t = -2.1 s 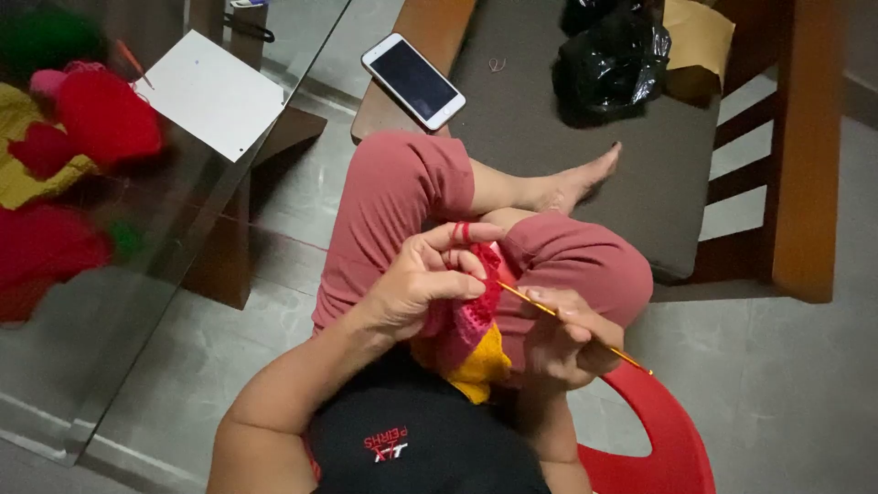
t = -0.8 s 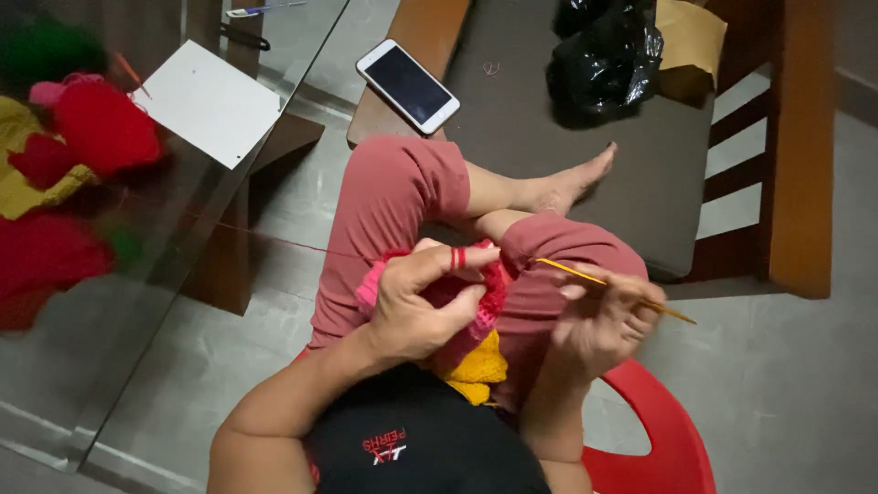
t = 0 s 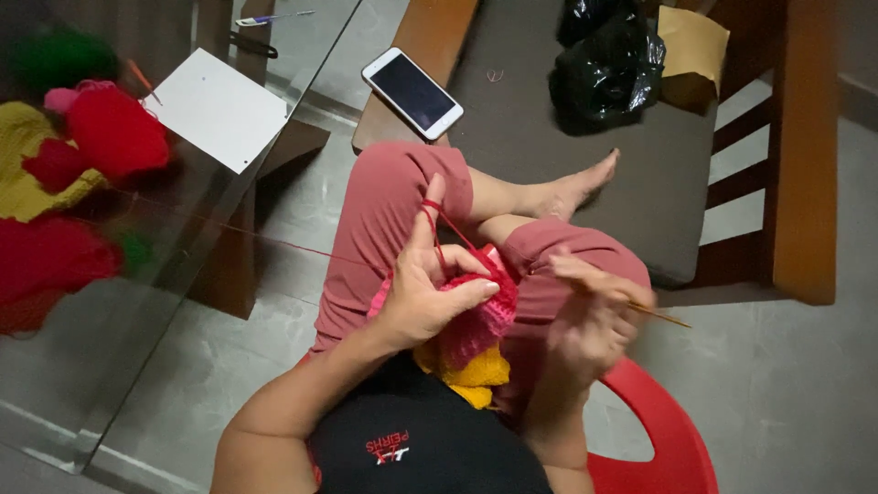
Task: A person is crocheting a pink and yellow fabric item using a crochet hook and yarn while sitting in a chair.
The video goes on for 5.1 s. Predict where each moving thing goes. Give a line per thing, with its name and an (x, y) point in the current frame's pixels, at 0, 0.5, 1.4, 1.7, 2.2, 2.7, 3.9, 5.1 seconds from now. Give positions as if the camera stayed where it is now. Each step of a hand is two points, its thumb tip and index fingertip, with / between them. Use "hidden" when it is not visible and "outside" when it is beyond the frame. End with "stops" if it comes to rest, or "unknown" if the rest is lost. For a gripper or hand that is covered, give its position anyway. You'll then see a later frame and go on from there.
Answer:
gold crochet hook: (620, 301) (546, 270) (530, 292) (532, 293) (590, 287) hidden hidden hidden
pink, red and yellow crochet piece: (466, 329) (460, 320) (457, 323) (452, 323) (468, 325) (448, 276) (444, 303) (451, 308)
left hand: (496, 289)/(434, 184) (428, 238)/(421, 205) (440, 260)/(376, 166) (428, 268)/(424, 287) (487, 292)/(477, 232) (472, 198)/(457, 147) (459, 248)/(443, 188) (452, 255)/(421, 192)
right hand: (585, 324)/(592, 289) (531, 268)/(512, 274) (507, 288)/(498, 282) (505, 289)/(500, 279) (566, 272)/(552, 265) (613, 426)/(610, 449) (602, 476)/(624, 485) (474, 258)/(472, 245)

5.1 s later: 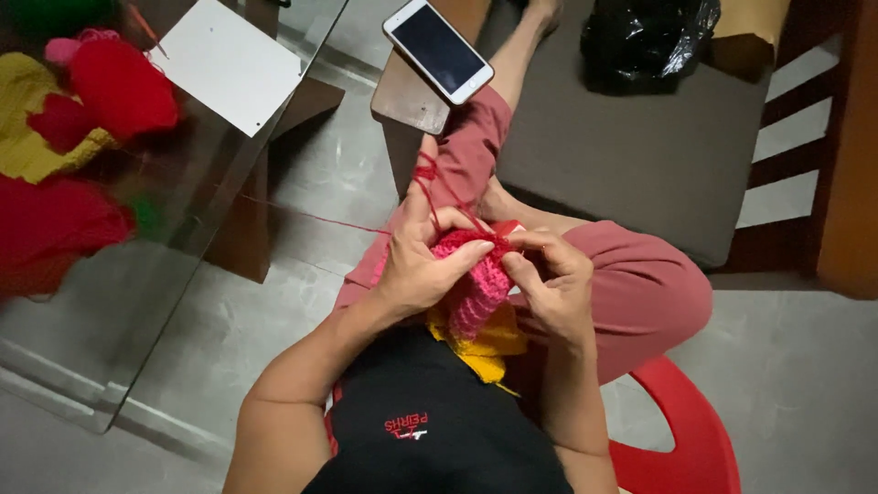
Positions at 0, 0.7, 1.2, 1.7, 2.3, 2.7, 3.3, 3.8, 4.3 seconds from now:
gold crochet hook: hidden (587, 276) (576, 276) (577, 276) (556, 248) (530, 254) hidden hidden hidden
left hand: (481, 246)/(450, 177) (498, 253)/(465, 165) (494, 252)/(493, 223) (495, 256)/(492, 232) (502, 261)/(500, 225) (502, 266)/(471, 180) (505, 260)/(499, 210) (501, 256)/(498, 221) (505, 260)/(503, 217)
right hand: (504, 251)/(504, 237) (600, 287)/(573, 269) (577, 280)/(557, 266) (576, 279)/(558, 267) (575, 242)/(550, 246) (538, 255)/(518, 247) (603, 288)/(573, 260) (509, 260)/(510, 249) (525, 253)/(517, 250)

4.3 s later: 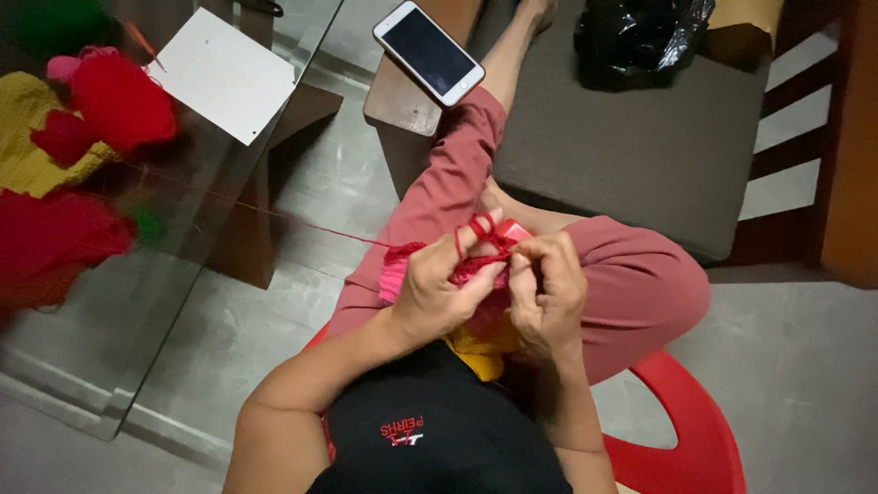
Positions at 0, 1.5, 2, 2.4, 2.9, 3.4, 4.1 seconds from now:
gold crochet hook: hidden (577, 272) (561, 282) (523, 262) (542, 269) (535, 261) (545, 252)
left hand: (500, 260)/(495, 217) (493, 248)/(493, 239) (492, 245)/(491, 237) (479, 250)/(480, 244) (442, 225)/(420, 161) (458, 304)/(447, 191) (481, 278)/(446, 186)
right hand: (520, 253)/(512, 250) (588, 278)/(556, 258) (551, 274)/(534, 259) (517, 271)/(508, 242) (559, 283)/(535, 248) (565, 261)/(530, 255) (567, 252)/(533, 248)

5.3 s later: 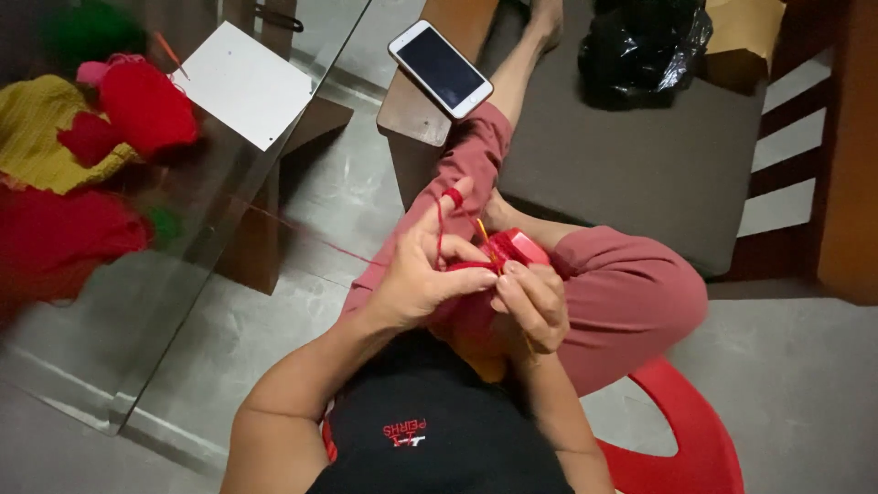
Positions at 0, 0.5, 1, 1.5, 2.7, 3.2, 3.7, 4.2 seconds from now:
gold crochet hook: (508, 288) (563, 296) (519, 281) (568, 302) (539, 274) (568, 295) (539, 303) (579, 302)
left hand: (492, 277)/(467, 196) (479, 272)/(466, 184) (509, 278)/(506, 236) (484, 277)/(483, 204) (494, 283)/(497, 221) (487, 280)/(497, 231) (513, 284)/(508, 217) (489, 283)/(490, 249)
right hand: (484, 299)/(496, 288) (579, 311)/(550, 294) (498, 294)/(508, 283) (580, 311)/(553, 293) (578, 290)/(551, 269) (584, 300)/(557, 285) (525, 313)/(519, 291) (610, 318)/(580, 302)

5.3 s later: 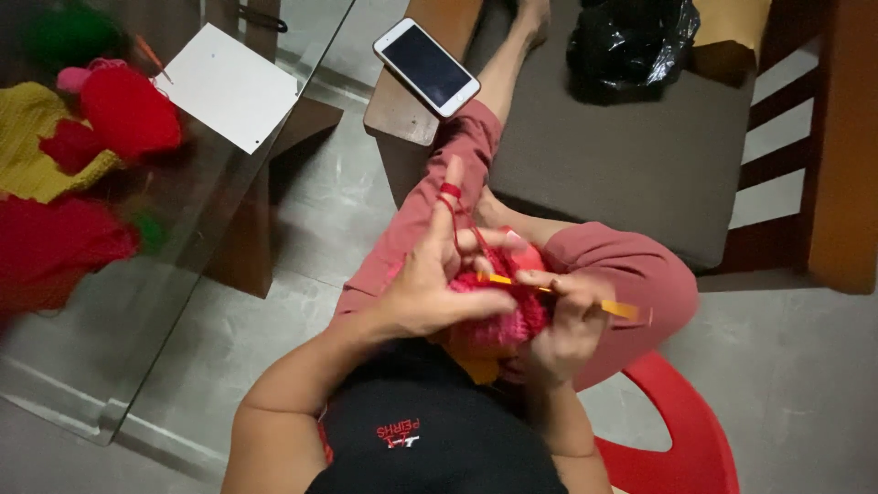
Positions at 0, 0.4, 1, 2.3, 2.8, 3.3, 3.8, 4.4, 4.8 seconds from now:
gold crochet hook: (565, 295) (543, 299) (560, 302) (564, 278) (551, 268) (544, 279) (564, 279) (522, 304) (574, 316)
left hand: (509, 312)/(453, 179) (506, 283)/(437, 189) (489, 304)/(471, 187) (491, 286)/(498, 207) (503, 299)/(479, 209) (508, 283)/(517, 244) (484, 285)/(491, 220) (500, 287)/(492, 215) (487, 281)/(492, 233)
right hand: (584, 297)/(552, 280) (525, 297)/(520, 279) (571, 314)/(544, 291) (594, 279)/(562, 276) (576, 265)/(549, 264) (539, 265)/(529, 248) (592, 281)/(559, 276) (520, 302)/(533, 290) (586, 338)/(562, 300)

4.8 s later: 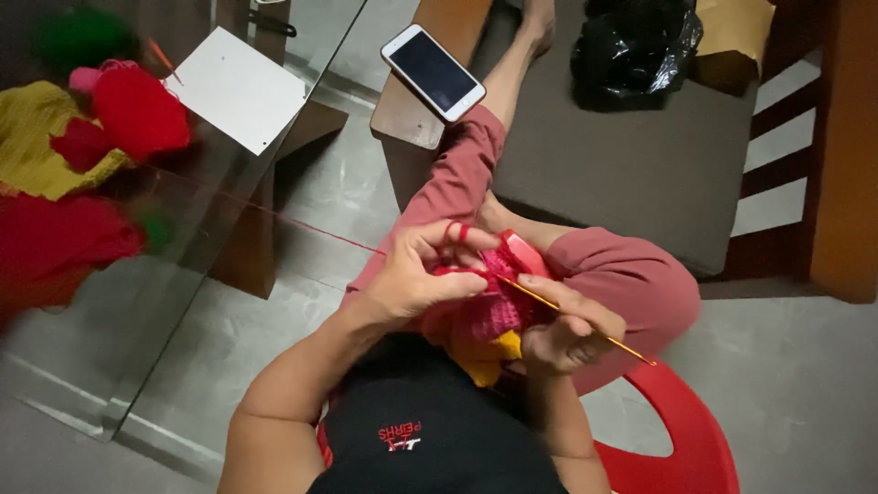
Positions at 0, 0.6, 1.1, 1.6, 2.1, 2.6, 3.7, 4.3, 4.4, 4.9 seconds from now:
gold crochet hook: (573, 318) (566, 298) (527, 296) (576, 309) (529, 291) (562, 312) (542, 280) (557, 292) (546, 275) (562, 315)
left hand: (488, 282)/(493, 235) (504, 286)/(495, 209) (511, 300)/(463, 194) (480, 291)/(481, 191) (499, 281)/(483, 198) (481, 287)/(484, 209) (514, 302)/(498, 214) (502, 295)/(498, 230) (497, 289)/(498, 229) (481, 284)/(491, 241)
right hand: (586, 340)/(562, 303) (581, 305)/(554, 287) (498, 309)/(516, 300) (603, 323)/(576, 307) (504, 287)/(511, 278) (579, 324)/(557, 298) (558, 287)/(538, 275) (548, 288)/(545, 268) (592, 284)/(561, 270) (554, 315)/(538, 292)

